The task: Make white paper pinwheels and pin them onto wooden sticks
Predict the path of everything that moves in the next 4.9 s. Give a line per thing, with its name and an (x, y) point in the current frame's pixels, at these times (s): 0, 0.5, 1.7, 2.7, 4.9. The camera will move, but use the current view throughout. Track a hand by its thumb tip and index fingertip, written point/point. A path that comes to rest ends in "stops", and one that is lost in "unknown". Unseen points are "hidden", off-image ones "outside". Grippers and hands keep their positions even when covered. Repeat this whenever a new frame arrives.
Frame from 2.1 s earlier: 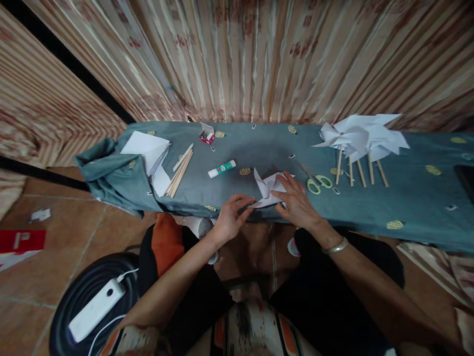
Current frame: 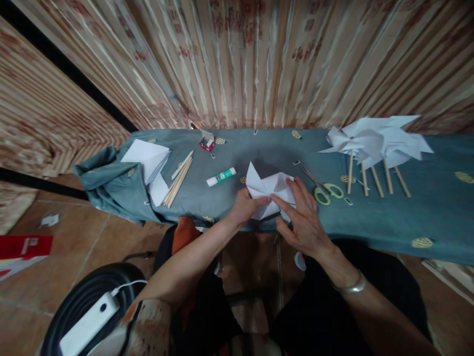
white paper pinwheel: (269, 195) (273, 194) (278, 193) (278, 193) (151, 158)
left hand: (275, 199)/(270, 192) (277, 198)/(272, 192) (280, 197)/(274, 192) (282, 199)/(274, 192) (158, 162)/(153, 156)
right hand: (279, 217)/(269, 195) (280, 215)/(272, 196) (276, 198)/(282, 185) (279, 197)/(283, 185) (206, 146)/(205, 147)

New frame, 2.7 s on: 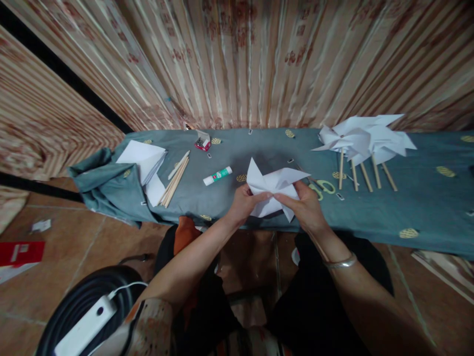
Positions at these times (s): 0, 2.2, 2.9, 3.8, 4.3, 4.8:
white paper pinwheel: (273, 190) (147, 158) (165, 160) (250, 180) (257, 181) (257, 182)
left hand: (277, 195)/(269, 189) (154, 162)/(150, 156) (166, 160)/(163, 158) (251, 184)/(249, 184) (258, 184)/(256, 183) (258, 185)/(255, 184)
right hand: (274, 194)/(278, 182) (202, 146)/(201, 148) (211, 143)/(212, 145) (256, 197)/(256, 196) (259, 193)/(256, 191) (261, 194)/(254, 193)

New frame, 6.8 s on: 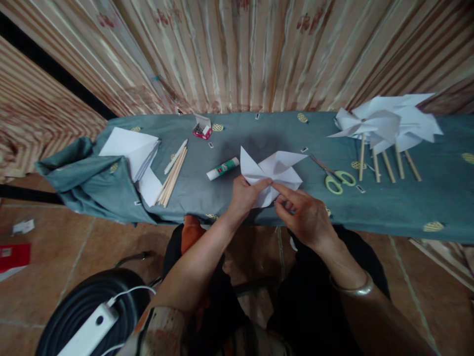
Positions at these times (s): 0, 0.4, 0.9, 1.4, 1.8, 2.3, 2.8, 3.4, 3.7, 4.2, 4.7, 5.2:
white paper pinwheel: (272, 176) (275, 178) (277, 182) (278, 182) (277, 182) (273, 182) (271, 184) (270, 186) (271, 186) (274, 193) (276, 197) (277, 196)
left hand: (273, 181)/(268, 178) (276, 184)/(272, 180) (279, 189)/(274, 186) (279, 189)/(274, 186) (278, 189)/(274, 186) (280, 191)/(276, 184) (279, 196)/(274, 185) (279, 197)/(273, 186) (278, 198)/(273, 188) (274, 198)/(269, 190) (279, 202)/(273, 194) (279, 200)/(274, 193)
right hand: (279, 202)/(269, 186) (284, 194)/(280, 187) (283, 193)/(282, 187) (283, 193)/(282, 187) (282, 193)/(281, 187) (282, 193)/(283, 187) (279, 195)/(282, 190) (278, 196)/(281, 191) (279, 196)/(282, 191) (289, 193)/(286, 191) (278, 202)/(278, 195) (279, 201)/(280, 199)

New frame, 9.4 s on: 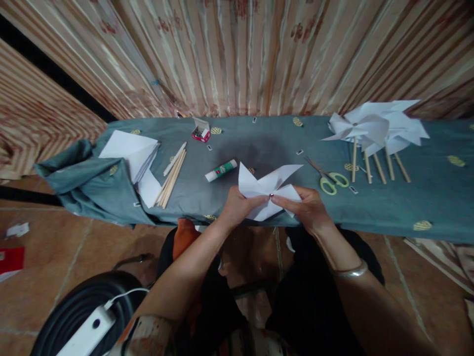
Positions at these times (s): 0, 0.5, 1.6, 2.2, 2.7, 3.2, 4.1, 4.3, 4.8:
white paper pinwheel: (270, 195) (270, 196) (261, 194) (279, 183) (277, 185) (284, 192) (320, 206) (332, 208) (341, 216)
small metal thumbtack: (271, 196) (271, 198) (262, 196) (282, 183) (279, 186) (288, 195) hidden hidden hidden
wooden stick: hidden hidden hidden hidden (172, 166) (198, 158) (292, 203) (305, 202) (307, 209)
left hand: (271, 198)/(266, 190) (272, 201)/(268, 192) (265, 198)/(259, 187) (191, 172)/(191, 167) (176, 181)/(180, 177) (193, 176)/(194, 175) (294, 204)/(283, 219) (306, 205)/(284, 224) (305, 213)/(287, 224)
right hand: (271, 198)/(272, 196) (272, 199)/(274, 200) (262, 195)/(264, 197) (283, 182)/(283, 180) (281, 186)/(280, 183) (291, 197)/(289, 195) (341, 201)/(337, 207) (351, 205)/(341, 207) (358, 213)/(352, 203)

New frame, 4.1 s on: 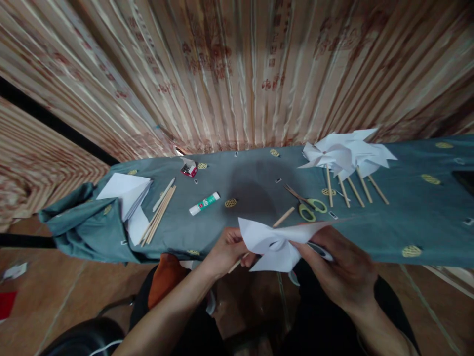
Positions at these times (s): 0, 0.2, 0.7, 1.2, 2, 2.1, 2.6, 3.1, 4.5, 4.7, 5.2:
white paper pinwheel: (280, 244) (288, 247) (294, 256) (295, 260) (297, 261) (297, 261) (296, 260) (293, 247) (250, 230) stops
wooden stick: (262, 239) (269, 239) (274, 245) (275, 247) (277, 248) (277, 248) (277, 249) (273, 244) (247, 278) (250, 278) (256, 279)
left hand: (260, 242)/(257, 255) (265, 245)/(255, 262) (268, 251)/(259, 261) (267, 252)/(260, 261) (265, 254)/(258, 265) (264, 253)/(259, 264) (265, 253)/(260, 262) (266, 250)/(255, 262) (256, 269)/(254, 262) (258, 271)/(255, 263) (262, 268)/(260, 266)
right hand: (297, 239)/(295, 245) (305, 244)/(295, 246) (310, 252)/(300, 243) (304, 264)/(293, 251) (308, 264)/(298, 249) (307, 264)/(297, 251) (311, 265)/(298, 252) (309, 239)/(303, 240) (252, 228)/(255, 225) (254, 230)/(259, 227) (254, 230)/(261, 225)

